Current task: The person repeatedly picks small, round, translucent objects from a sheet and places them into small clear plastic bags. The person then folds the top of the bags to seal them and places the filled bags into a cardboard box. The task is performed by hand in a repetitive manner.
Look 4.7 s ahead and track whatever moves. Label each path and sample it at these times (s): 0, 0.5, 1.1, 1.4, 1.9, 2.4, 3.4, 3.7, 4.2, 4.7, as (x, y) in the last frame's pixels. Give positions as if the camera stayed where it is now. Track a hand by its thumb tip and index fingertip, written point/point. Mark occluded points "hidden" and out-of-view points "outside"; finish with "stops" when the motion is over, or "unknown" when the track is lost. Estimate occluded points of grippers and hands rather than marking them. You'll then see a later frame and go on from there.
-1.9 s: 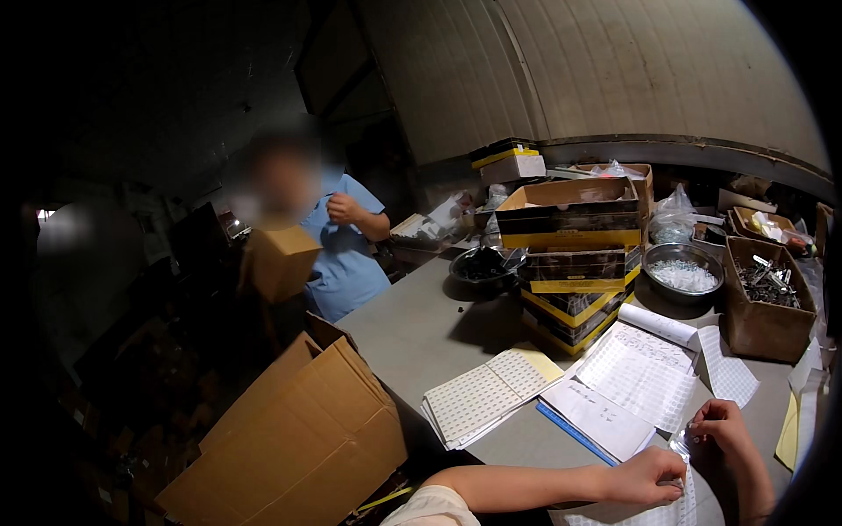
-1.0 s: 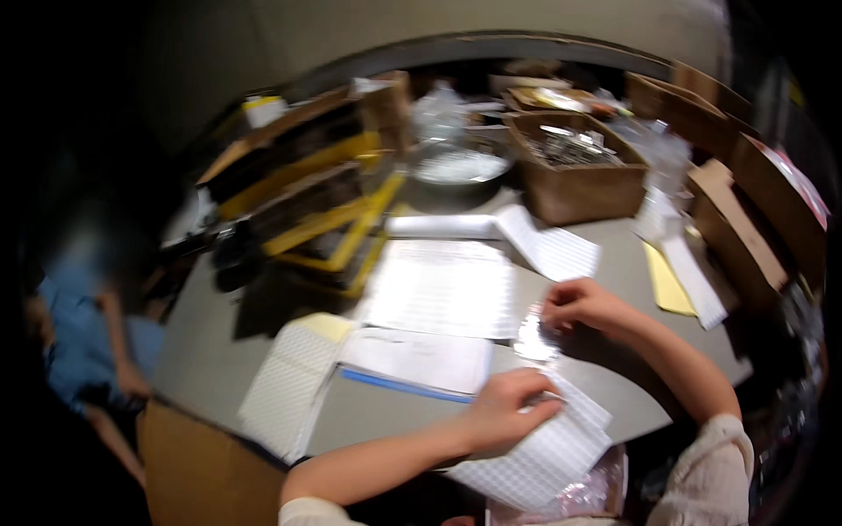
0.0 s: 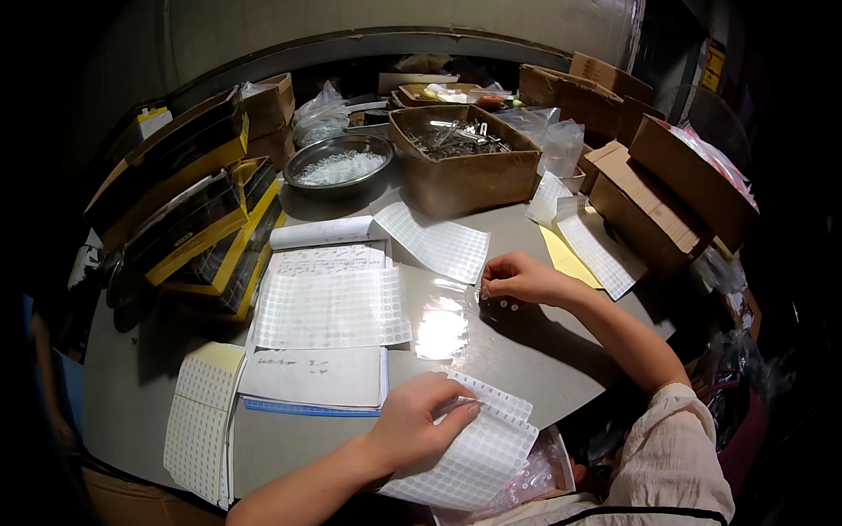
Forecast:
small clear zip bag: (501, 304) (496, 304) hidden hidden hidden hidden (561, 315) (555, 312) (544, 274) (544, 274)
small clear zip bag: hidden hidden hidden hidden hidden (486, 323) (522, 316) (522, 314) (515, 265) (515, 265)
left hand: (475, 411)/(469, 403) (472, 408)/(466, 398) (472, 405)/(466, 398) (466, 403)/(461, 394) (472, 403)/(467, 392) (461, 395)/(460, 385) (452, 391)/(447, 382) (452, 393)/(448, 383) (464, 399)/(461, 391) (463, 396)/(460, 387)
right hand: (485, 292)/(486, 297) (465, 291)/(473, 282) (473, 305)/(482, 294) (468, 314)/(467, 302) (444, 316)/(443, 299) (497, 327)/(497, 312) (552, 308)/(550, 305) (543, 309)/(543, 310) (459, 324)/(464, 317) (478, 310)/(484, 298)

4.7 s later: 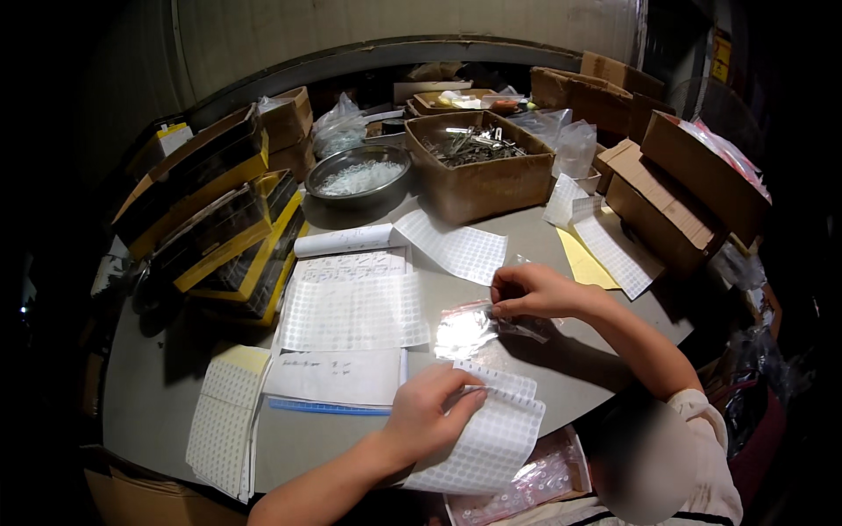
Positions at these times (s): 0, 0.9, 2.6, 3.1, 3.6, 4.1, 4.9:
white sheet of small round stickers: (487, 434) (486, 436) (484, 400) (508, 432) (511, 437) (512, 391) (496, 431)
small clear zip bag: (521, 325) hidden hidden (555, 292) stops
left hand: (479, 396)/(476, 388) (501, 390)/(494, 381) (501, 359)/(493, 349) (504, 386)/(501, 381) (499, 402)/(498, 395) (485, 393)/(488, 383) (472, 403)/(470, 394)
right hand: (495, 313)/(500, 301) (503, 315)/(500, 301) (497, 295)/(489, 282) (482, 312)/(475, 297) (473, 346)/(461, 330) (448, 339)/(451, 324) (466, 341)/(465, 326)

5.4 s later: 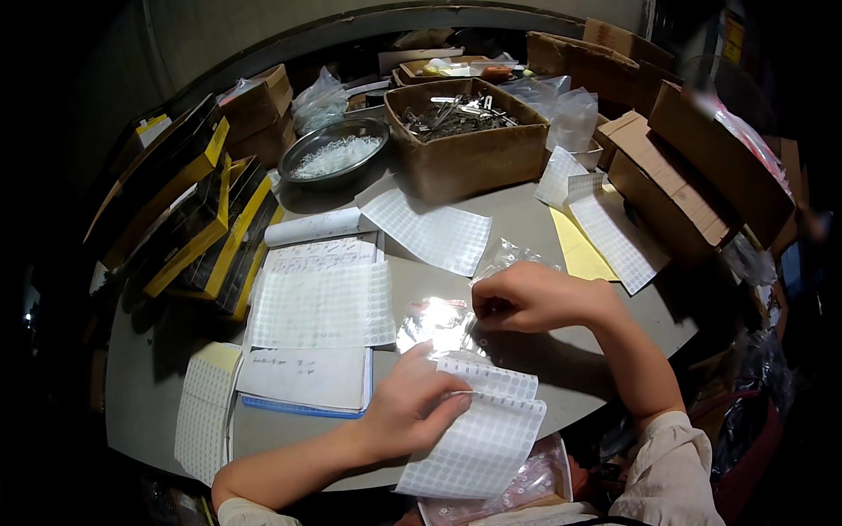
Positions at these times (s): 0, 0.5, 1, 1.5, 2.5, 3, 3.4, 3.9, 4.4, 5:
white sheet of small round stickers: (479, 431) (482, 420) (474, 424) (465, 430) (495, 451) (491, 449) (492, 468) (488, 469) (493, 454) (494, 447)
small clear zip bag: hidden hidden hidden (474, 330) (456, 332) (469, 335) (459, 384) stops
left hand: (462, 403)/(462, 396) (461, 382)/(456, 376) (421, 400)/(419, 397) (457, 394)/(452, 387) (475, 434)/(467, 428) (478, 427)/(470, 419) (482, 447)/(477, 438) (479, 447)/(474, 436) (476, 426)/(465, 420) (473, 411)/(458, 406)
right hand: (489, 325)/(489, 310) (469, 369)/(466, 351) (454, 371)/(453, 357) (495, 403)/(478, 378) (502, 344)/(501, 332) (508, 338)/(518, 319) (524, 325)/(527, 311) (520, 332)/(514, 315) (536, 339)/(536, 321) (536, 423)/(509, 406)

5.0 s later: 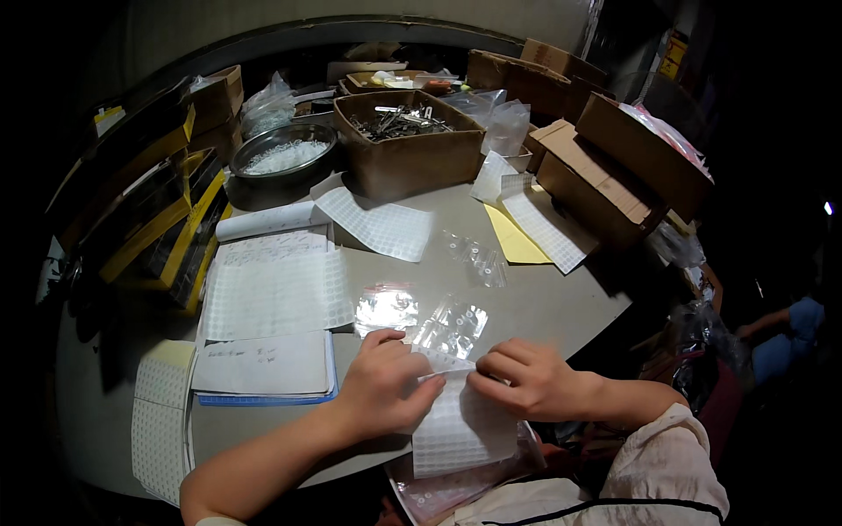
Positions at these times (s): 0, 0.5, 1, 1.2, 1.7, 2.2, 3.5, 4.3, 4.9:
small clear zip bag: (491, 267) (481, 262) (485, 255) (477, 255) (470, 263) (474, 285) (470, 298) hidden hidden
small clear zip bag: (459, 246) (459, 246) (459, 246) (459, 246) (459, 246) (459, 246) (459, 246) (444, 251) (447, 266)
left hand: (437, 384)/(422, 382) (436, 383)/(425, 380) (441, 384)/(429, 381) (442, 385)/(430, 383) (443, 384)/(431, 383) (442, 390)/(431, 387) (440, 389)/(432, 381) (443, 379)/(436, 377) (446, 387)/(439, 384)
right hand: (497, 391)/(471, 375) (488, 278)/(492, 270) (482, 253)/(477, 242) (478, 255)/(476, 244) (485, 290)/(477, 282) (481, 293)/(475, 273) (464, 377)/(459, 364) (445, 271)/(443, 263) (454, 276)/(458, 267)

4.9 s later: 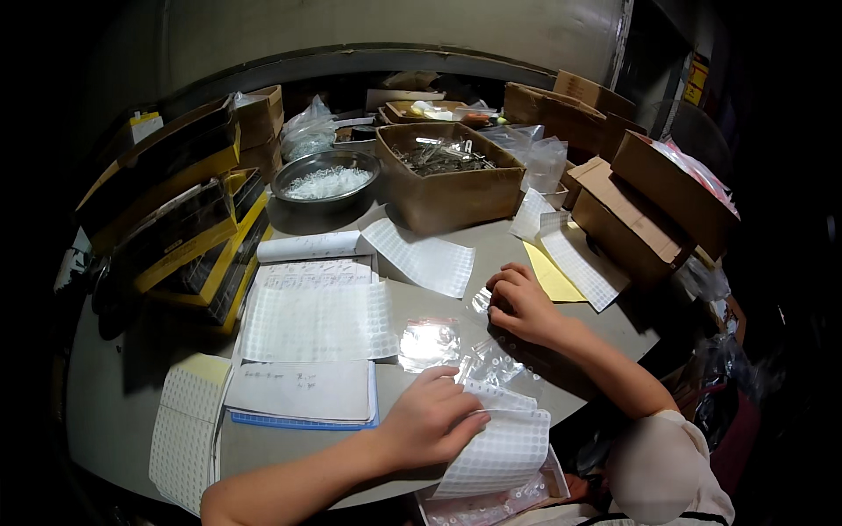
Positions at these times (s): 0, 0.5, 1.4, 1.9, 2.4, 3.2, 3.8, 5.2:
white sheet of small round stickers: (497, 441) (501, 442) (282, 337) (430, 420) (452, 438) (488, 430) (484, 447) (481, 443)
small clear zip bag: (484, 301) (493, 323) hidden hidden hidden hidden hidden hidden
small clear zip bag: hidden hidden hidden hidden hidden (469, 343) (476, 337) (499, 329)
left hand: (483, 420)/(476, 417) (474, 429)/(473, 425) (298, 325)/(316, 328) (430, 395)/(423, 392) (446, 404)/(439, 400) (456, 418)/(449, 415) (456, 426)/(452, 422) (460, 425)/(453, 418)
right hand: (491, 311)/(495, 303) (507, 328)/(492, 311) (516, 465)/(492, 462) (564, 372)/(549, 390) (478, 422)/(469, 394) (488, 359)/(470, 341) (480, 401)/(469, 389) (496, 334)/(506, 320)

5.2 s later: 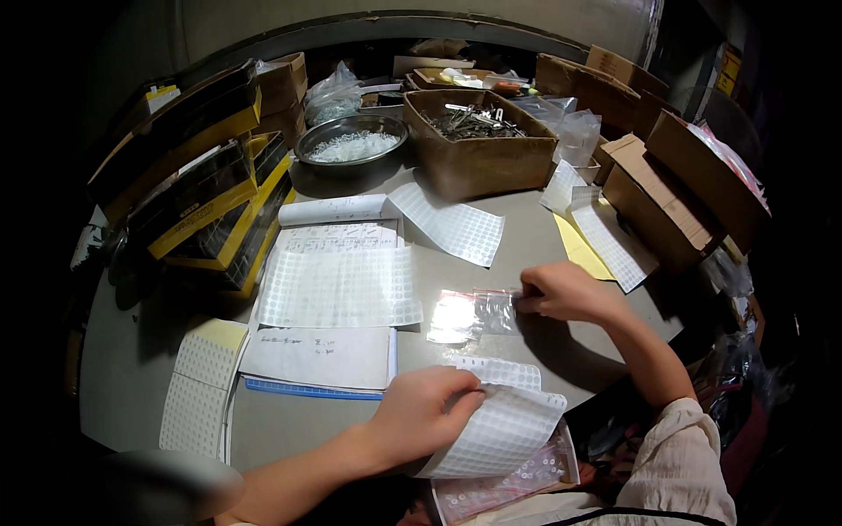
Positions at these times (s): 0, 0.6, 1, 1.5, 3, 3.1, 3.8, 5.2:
white sheet of small round stickers: (500, 421) (501, 419) (499, 431) (497, 434) (496, 421) (495, 422) (499, 438) (501, 414)
small clear zip bag: (493, 312) (498, 313) (511, 303) (511, 303) (511, 303) (511, 303) (511, 303) hidden
right hand: (523, 307)/(533, 293) (504, 313)/(507, 301) (486, 375)/(484, 360) (496, 387)/(482, 368) (526, 352)/(525, 338) (529, 361)/(527, 347) (482, 386)/(479, 368) (484, 298)/(487, 281)

